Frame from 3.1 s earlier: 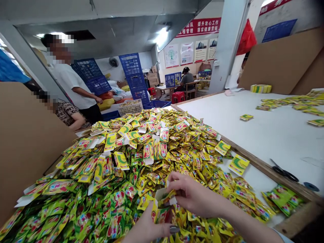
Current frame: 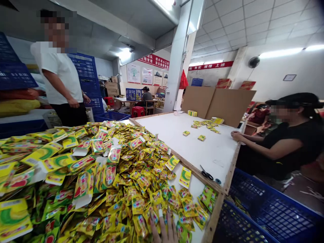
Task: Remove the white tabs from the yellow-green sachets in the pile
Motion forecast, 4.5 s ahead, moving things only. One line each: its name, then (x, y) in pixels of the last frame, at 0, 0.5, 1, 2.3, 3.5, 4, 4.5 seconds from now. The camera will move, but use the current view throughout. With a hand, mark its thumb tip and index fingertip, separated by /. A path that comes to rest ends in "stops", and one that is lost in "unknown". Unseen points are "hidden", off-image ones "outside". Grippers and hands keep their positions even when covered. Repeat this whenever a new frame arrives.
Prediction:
small yellow-green carton: hidden hidden outside outside outside outside (179, 151)

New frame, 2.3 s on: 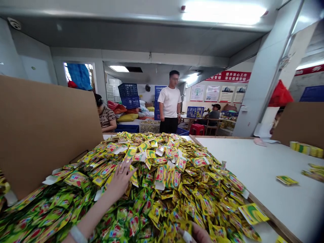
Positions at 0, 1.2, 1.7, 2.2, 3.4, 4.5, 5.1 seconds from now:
small yellow-green carton: (133, 175) outside outside (278, 199) (275, 228) stops
small yellow-green carton: hidden hidden hidden hidden hidden (158, 176) (160, 229)
bunch of yellow and green sachets: hidden hidden hidden hidden (149, 241) hidden (177, 215)
left hand: (128, 178)/(136, 175) outside/(167, 228) outside outside (141, 229)/(145, 228) (156, 178)/(160, 179) outside/(172, 229)

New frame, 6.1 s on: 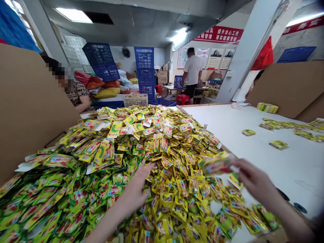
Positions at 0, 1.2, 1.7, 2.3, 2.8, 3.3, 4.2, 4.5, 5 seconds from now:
small yellow-green carton: (221, 158) (221, 158) (221, 158) (221, 158) (221, 158) (221, 158) (221, 158) (221, 158) (242, 147)
small yellow-green carton: (235, 180) (235, 180) (235, 180) (235, 180) (235, 180) (235, 180) (235, 173) (248, 158) (268, 161)
small yellow-green carton: (237, 163) (237, 163) (237, 163) (237, 163) (237, 163) (237, 163) (280, 167) (287, 181) (287, 181)
small yellow-green carton: (218, 164) (271, 150) stops
small yellow-green carton: hidden (167, 130) (166, 126) (167, 181) (179, 195) (258, 147) (261, 143) stops
bunch of yellow and green sachets: hidden hidden (207, 177) (173, 175) hidden hidden hidden hidden hidden

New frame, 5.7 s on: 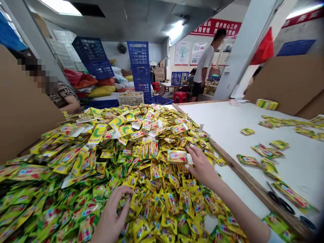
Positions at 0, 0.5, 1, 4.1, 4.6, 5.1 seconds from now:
small yellow-green carton: (178, 157) (168, 166) (168, 166) (146, 222) (215, 182) (255, 159)
left hand: (128, 201)/(130, 196) (118, 212)/(119, 211) (131, 227)/(133, 230) unknown
right hand: (189, 166)/(186, 152) (185, 189)/(180, 184) (155, 230)/(143, 237) (160, 221)/(140, 227) unknown

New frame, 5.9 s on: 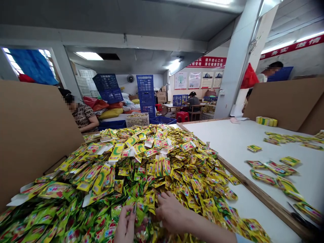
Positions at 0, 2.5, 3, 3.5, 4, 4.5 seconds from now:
small yellow-green carton: hidden hidden (157, 167) (160, 222) (163, 239) outside
bunch of yellow and green sachets: (138, 212) hidden (213, 208) (169, 194) (176, 218) hidden

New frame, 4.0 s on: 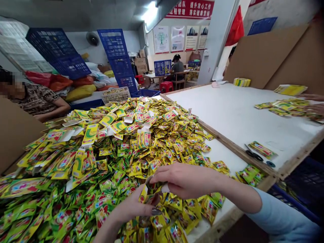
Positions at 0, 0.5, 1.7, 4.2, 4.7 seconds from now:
small yellow-green carton: (149, 196) (165, 211) (257, 128) stops
small yellow-green carton: hidden hidden hidden (148, 173) (163, 197)
left hand: (157, 212)/(156, 200) (170, 241)/(169, 228) (113, 166)/(116, 165) unknown
right hand: (168, 184)/(151, 189) (181, 202)/(168, 208) (147, 155)/(145, 158) (164, 173)/(153, 177) (175, 191)/(173, 199)

